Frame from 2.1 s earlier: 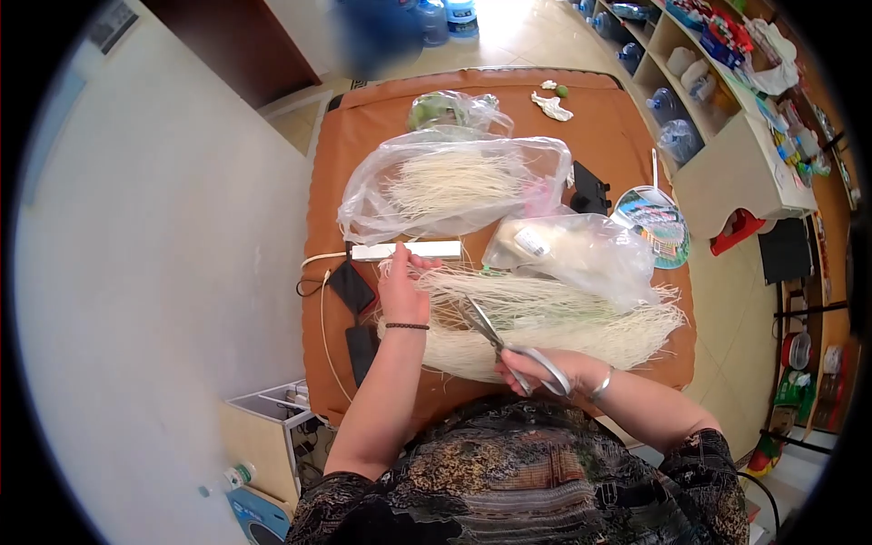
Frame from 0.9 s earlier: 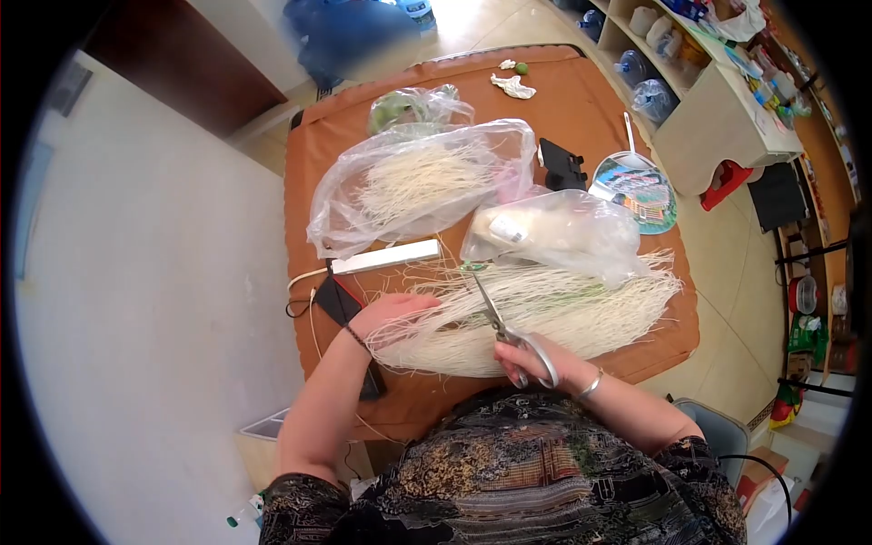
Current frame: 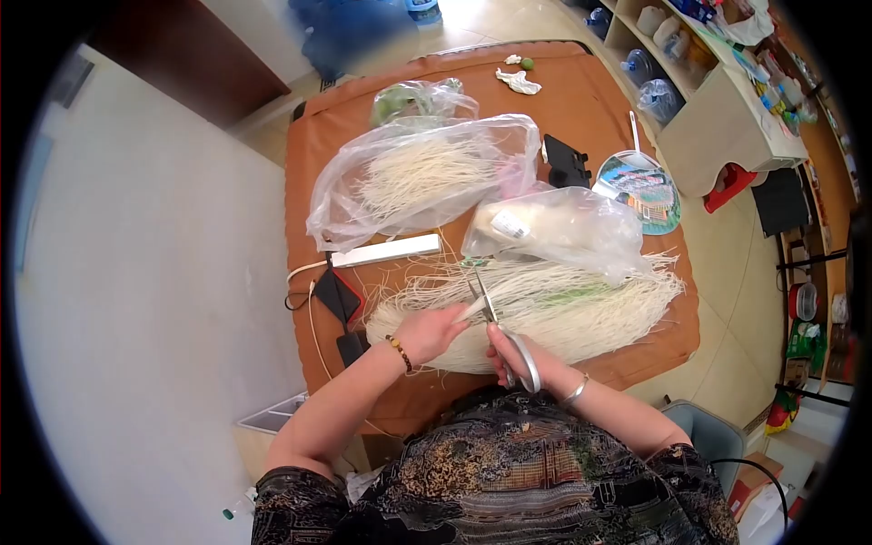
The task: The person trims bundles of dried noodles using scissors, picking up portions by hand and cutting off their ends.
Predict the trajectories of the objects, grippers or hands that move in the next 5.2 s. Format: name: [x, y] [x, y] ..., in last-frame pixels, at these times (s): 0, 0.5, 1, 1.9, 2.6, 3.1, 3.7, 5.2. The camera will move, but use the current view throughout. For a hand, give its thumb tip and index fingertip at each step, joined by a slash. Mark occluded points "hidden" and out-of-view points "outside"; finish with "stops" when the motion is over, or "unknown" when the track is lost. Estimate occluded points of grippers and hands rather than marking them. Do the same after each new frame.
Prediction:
silver metal scissors: [496, 323] [503, 317] [495, 325] [495, 324] [508, 328] [492, 330] [478, 331] [562, 334]
small bunch of dried noodles: [456, 316] [446, 307] [447, 314] [448, 317] [434, 324] [378, 286] [359, 273] hidden
left hand: [466, 326]/[469, 308] [452, 320]/[458, 305] [459, 322]/[463, 297] [460, 325]/[469, 306] [451, 325]/[458, 309] [387, 276]/[398, 267] [371, 264]/[381, 243] [437, 272]/[432, 272]
right hand: [491, 327]/[493, 360] [509, 318]/[502, 354] [495, 332]/[496, 358] [484, 333]/[502, 362] [503, 338]/[515, 363] [493, 338]/[502, 365] [471, 341]/[493, 364] [565, 369]/[563, 370]

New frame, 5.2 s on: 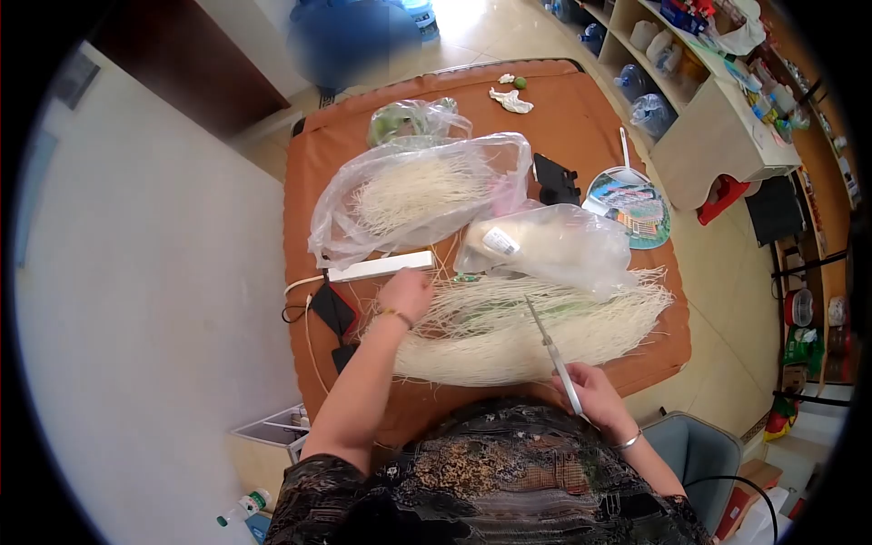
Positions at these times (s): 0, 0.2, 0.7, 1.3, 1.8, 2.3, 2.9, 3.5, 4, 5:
silver metal scissors: [550, 346] [549, 348] [576, 333] [596, 297] [607, 289] [613, 284] [614, 289] [642, 339] [526, 351] [514, 324]
small bunch of dried noodles: hidden hidden hidden hidden [532, 290] [508, 299] [490, 295] [452, 262] [462, 280] [473, 288]
left hand: [430, 288]/[425, 287] [395, 276]/[394, 274] [498, 313]/[495, 292] [525, 318]/[519, 297] [544, 301]/[531, 288] [522, 323]/[507, 315] [489, 311]/[486, 296] [453, 276]/[456, 269] [465, 294]/[463, 275] [488, 309]/[477, 291]
right hand: [554, 380]/[552, 382] [553, 382]/[551, 383] [580, 366]/[576, 369] [603, 317]/[597, 325] [615, 297]/[605, 312] [625, 286]/[611, 306] [633, 292]/[617, 309] [646, 378]/[633, 368] [517, 381]/[525, 364] [506, 349]/[512, 355]

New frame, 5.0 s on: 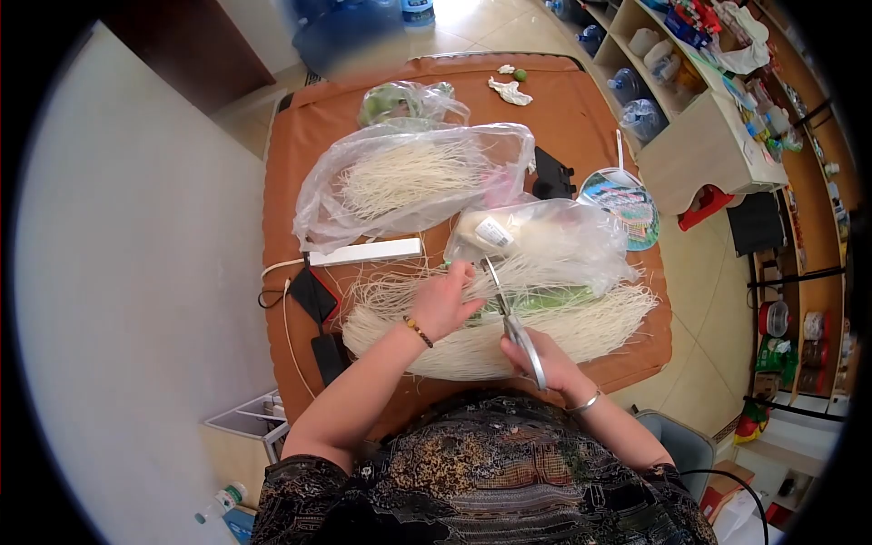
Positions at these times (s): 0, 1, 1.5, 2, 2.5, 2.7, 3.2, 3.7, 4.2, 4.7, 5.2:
silver metal scissors: [508, 319] [504, 312] [509, 337] [501, 314] [505, 341] [508, 340] [505, 320] [492, 339] [498, 355] [508, 344] [524, 341]
small bunch of dried noodles: [466, 279] [469, 292] [460, 299] [460, 304] [351, 238] [348, 238] [404, 322] [420, 350] [413, 362] [449, 188] [408, 175]
left hand: [481, 302]/[470, 283] [480, 308]/[475, 296] [476, 313]/[469, 305] [475, 315]/[475, 307] [323, 190]/[344, 192] [340, 199]/[357, 203] [437, 298]/[440, 309] [457, 342]/[455, 356] [451, 352]/[445, 365] [484, 195]/[481, 180] [414, 204]/[419, 179]
right hand: [501, 344]/[504, 350] [493, 323]/[505, 351] [499, 346]/[516, 367] [497, 324]/[509, 353] [502, 353]/[517, 376] [502, 355]/[518, 374] [500, 346]/[507, 334] [492, 354]/[497, 372] [494, 370]/[517, 386] [507, 361]/[521, 380] [521, 361]/[529, 378]

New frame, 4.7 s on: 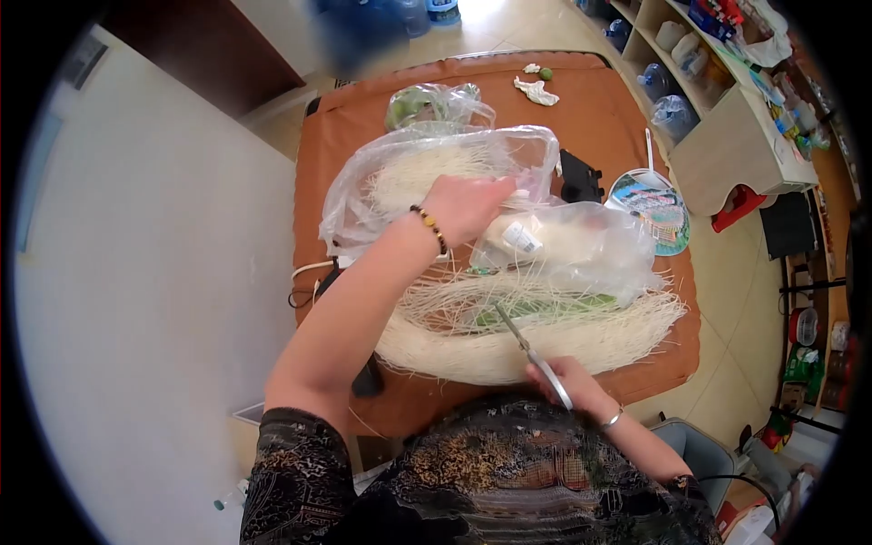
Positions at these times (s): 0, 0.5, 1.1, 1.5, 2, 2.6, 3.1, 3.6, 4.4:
silver metal scissors: [530, 352] [546, 349] [542, 352] [594, 331] [583, 336] [588, 334] [577, 335] [578, 340] [560, 358]
small bunch of dried noodles: [470, 195] [432, 180] [435, 182] hidden hidden hidden hidden hidden hidden
small bunch of dried noodles: hidden hidden hidden hidden hidden hidden hidden [497, 295] [475, 288]
left hand: [505, 203]/[502, 187] [439, 210]/[443, 185] [412, 192]/[409, 190] [523, 289]/[497, 282] [465, 264]/[468, 267] [518, 298]/[518, 276] [519, 315]/[510, 291] [505, 303]/[512, 295] [480, 296]/[481, 287]
right hand: [528, 369]/[542, 388] [542, 370]/[550, 387] [540, 375]/[549, 389] [586, 348]/[579, 362] [575, 350]/[571, 367] [581, 346]/[577, 363] [569, 351]/[572, 367] [574, 359]/[573, 373] [567, 370]/[567, 392]

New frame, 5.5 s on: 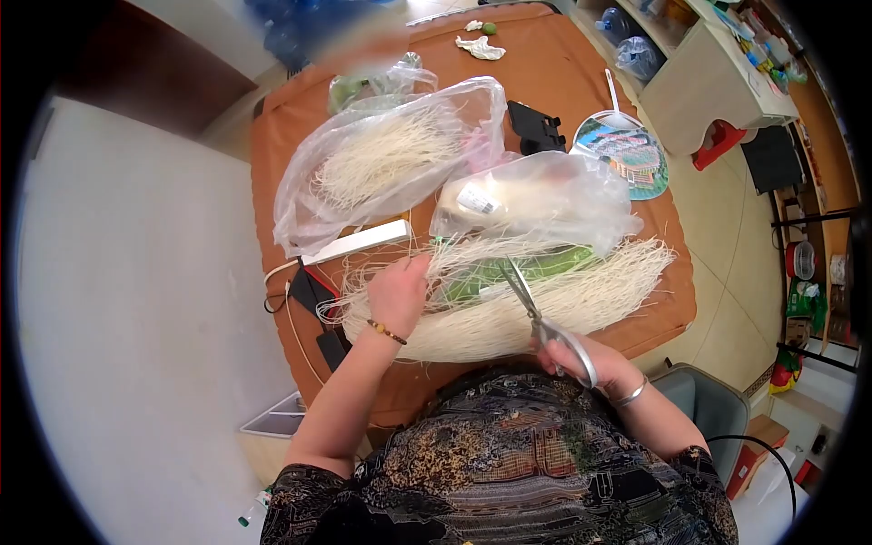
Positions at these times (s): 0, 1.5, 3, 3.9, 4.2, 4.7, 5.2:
silver metal scissors: [540, 323] [519, 315] [510, 298] [512, 315] [521, 317] [505, 315] [499, 309]
small bunch of dried noodles: [428, 270] [414, 270] [418, 290] [413, 288] [406, 284] [412, 290] [416, 294]
left hand: [420, 278]/[428, 260] [411, 285]/[408, 277] [423, 302]/[428, 294] [414, 304]/[416, 299] [408, 295]/[404, 291] [416, 302]/[407, 298] [419, 305]/[415, 298]
right hand: [545, 348]/[536, 354] [515, 355]/[512, 330] [503, 308]/[510, 340] [508, 329]/[520, 352] [534, 324]/[518, 349] [518, 308]/[507, 340] [506, 302]/[500, 340]

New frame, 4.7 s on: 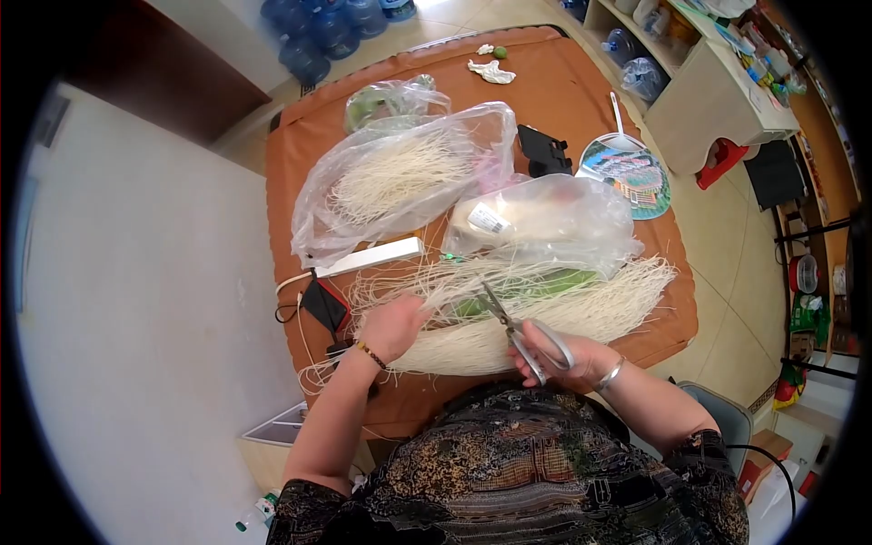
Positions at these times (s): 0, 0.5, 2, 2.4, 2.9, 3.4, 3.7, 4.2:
silver metal scissors: [512, 328] [507, 323] [506, 340] [514, 337] [500, 349] [468, 335] [468, 325] [482, 335]
small bunch of dried noodles: [424, 304] [428, 307] [403, 302] [317, 222] [335, 262] [378, 274] [390, 285] [400, 299]
left hand: [428, 315]/[419, 311] [430, 317]/[426, 311] [412, 310]/[410, 299] [337, 220]/[354, 219] [294, 243]/[309, 240] [340, 270]/[352, 266] [359, 275]/[369, 277] [374, 282]/[385, 282]
right hand: [525, 321]/[514, 353] [514, 315]/[507, 353] [497, 355]/[517, 371] [522, 358]/[520, 369] [518, 384]/[502, 375] [465, 370]/[467, 350] [459, 354]/[468, 340] [483, 358]/[483, 353]

